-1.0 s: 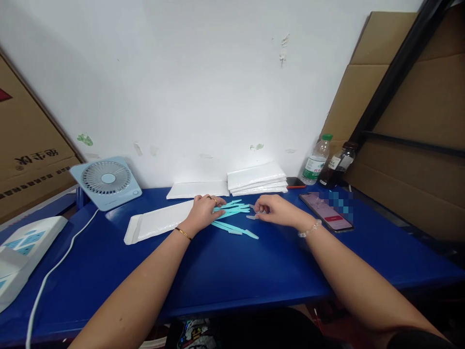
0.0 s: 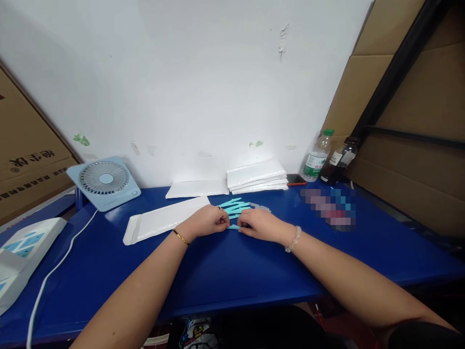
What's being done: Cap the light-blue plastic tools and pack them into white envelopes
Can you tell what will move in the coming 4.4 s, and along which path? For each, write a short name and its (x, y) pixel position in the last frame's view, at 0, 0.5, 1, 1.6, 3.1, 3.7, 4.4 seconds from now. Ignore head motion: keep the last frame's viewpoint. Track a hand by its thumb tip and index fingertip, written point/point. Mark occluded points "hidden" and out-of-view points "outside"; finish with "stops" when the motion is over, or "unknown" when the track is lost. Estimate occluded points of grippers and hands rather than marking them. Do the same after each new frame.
light-blue plastic tool: (231, 227) (232, 223) (233, 225) (234, 239) stops
light-blue plastic tool: hidden hidden hidden (232, 216) (233, 212) (238, 229) (241, 230)
small clear plastic cap: hidden (260, 212) (249, 225) (253, 233) stops
small clear plastic cap: hidden hidden hidden (256, 209) (252, 208) (255, 228) (258, 228)
left hand: (226, 227)/(226, 230) (228, 226)/(225, 227) (228, 227)/(226, 228) (231, 222)/(228, 220) (229, 218)/(226, 218) (234, 224)/(231, 222) (223, 208)/(219, 216)
right hand: (242, 231)/(243, 230) (262, 218)/(261, 220) (254, 227)/(256, 228) (259, 214)/(258, 217) (254, 210)/(257, 208) (257, 213)/(258, 213) (267, 213)/(268, 213)

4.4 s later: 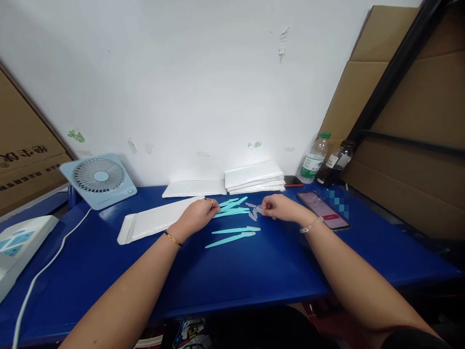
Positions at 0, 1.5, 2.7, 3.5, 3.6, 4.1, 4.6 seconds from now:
light-blue plastic tool: (227, 209) (233, 210) (242, 222) (231, 230) stops
light-blue plastic tool: hidden hidden (235, 214) (229, 217) (229, 217) (229, 218) (240, 224)
left hand: (220, 208)/(216, 216) (230, 212)/(214, 225) (234, 224)/(230, 226) (220, 221)/(216, 224) (220, 221)/(216, 224) (221, 221)/(216, 224) (223, 215)/(221, 214)
right hand: (263, 214)/(265, 214) (254, 204)/(252, 202) (257, 203)/(260, 204) (253, 215)/(252, 218) (251, 216)/(250, 219) (251, 217)/(252, 219) (262, 208)/(261, 210)

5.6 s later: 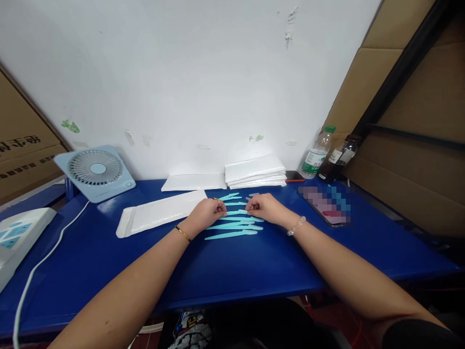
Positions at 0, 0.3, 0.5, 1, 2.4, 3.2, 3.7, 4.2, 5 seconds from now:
light-blue plastic tool: (233, 204) (233, 204) (233, 205) (233, 207) (236, 214) (236, 214) hidden hidden hidden
light-blue plastic tool: hidden hidden (225, 197) (225, 197) (232, 209) (233, 209) (233, 215) stops
light-blue plastic tool: hidden hidden (231, 197) (231, 197) (231, 197) (231, 197) (229, 205) (230, 206) (233, 207)
small clear plastic cap: hidden hidden hidden hidden hidden hidden (262, 204) (261, 199) (253, 199)
left hand: (227, 214)/(225, 216) (226, 209)/(228, 206) (224, 208)/(227, 207) (222, 208)/(226, 210) (225, 211)/(226, 211) (225, 207)/(225, 205) (220, 206)/(227, 205) stops
right hand: (249, 214)/(247, 214) (256, 199)/(252, 199) (253, 201)/(251, 202) (250, 207)/(249, 207) (254, 202)/(254, 202) (253, 203)/(249, 204) (266, 206)/(266, 207) (266, 203)/(261, 201) (258, 200)/(257, 200)

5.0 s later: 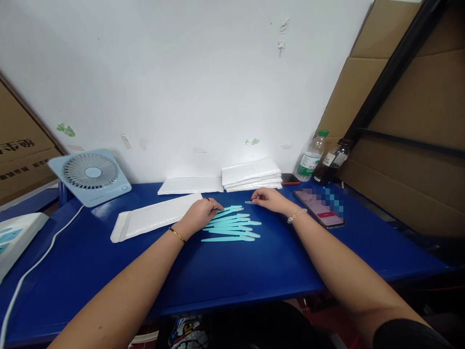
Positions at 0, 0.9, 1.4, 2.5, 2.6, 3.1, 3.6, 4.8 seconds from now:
white padded envelope: (156, 217) (156, 217) (156, 217) (156, 217) (156, 217) (156, 217) (156, 217) (202, 179)
small clear plastic cap: (249, 202) (246, 206) (242, 209) hidden hidden hidden hidden hidden
bunch of light-blue plastic tools: hidden hidden hidden (233, 226) (234, 226) (237, 210) (237, 205) (252, 193)
left hand: (217, 210)/(224, 211) (217, 210)/(223, 211) (217, 210)/(224, 211) (227, 232)/(226, 229) (227, 232)/(226, 228) (232, 219)/(228, 219) (244, 222)/(239, 222) (194, 179)/(191, 174)
right hand: (254, 203)/(254, 203) (250, 207)/(249, 207) (246, 210)/(244, 204) (240, 231)/(235, 227) (240, 231)/(236, 227) (240, 214)/(233, 195) (240, 203)/(235, 179) (238, 199)/(243, 199)

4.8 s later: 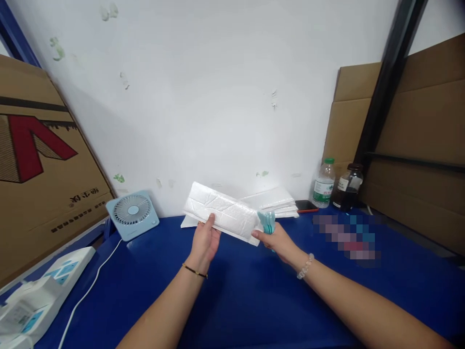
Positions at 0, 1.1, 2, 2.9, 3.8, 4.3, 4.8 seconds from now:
white padded envelope: (222, 213) (230, 231) (222, 211) (244, 205) (261, 197) stops
white padded envelope: (190, 222) (190, 222) (190, 222) (190, 222) (190, 222) (190, 222) (192, 267)
bunch of light-blue plastic tools: (268, 224) (273, 197) (224, 196) hidden hidden hidden hidden
left hand: (216, 213)/(213, 208) (239, 240)/(235, 219) (234, 231)/(208, 198) (252, 244)/(236, 212) (226, 293)/(203, 301) unknown
right hand: (256, 230)/(260, 230) (269, 184)/(260, 194) (223, 207)/(217, 180) (239, 173)/(239, 167) (277, 184)/(283, 187) (224, 224)/(225, 227) (252, 257)/(252, 261)

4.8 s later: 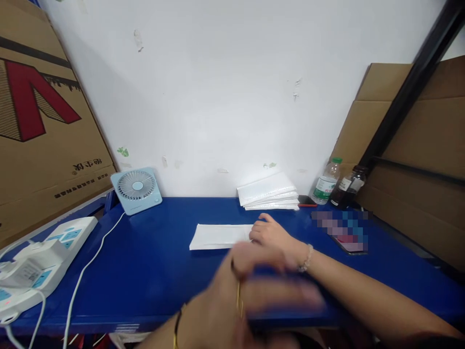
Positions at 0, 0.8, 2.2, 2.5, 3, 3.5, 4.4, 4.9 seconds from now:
white padded envelope: (223, 237) (262, 245) (271, 231) (260, 226) (241, 212) (207, 202) (217, 215) (210, 215)
bunch of light-blue plastic tools: hidden hidden (288, 238) (282, 238) (265, 237) (258, 238) (259, 244) (259, 244)
light-blue plastic tool: hidden hidden hidden hidden hidden hidden (255, 235) (260, 226)
right hand: (255, 240)/(254, 242) (280, 256)/(271, 248) (273, 216)/(272, 220) (275, 249)/(262, 222) (270, 251)/(259, 228) (269, 250)/(258, 228) (268, 239)/(269, 238) (270, 226)/(271, 226)

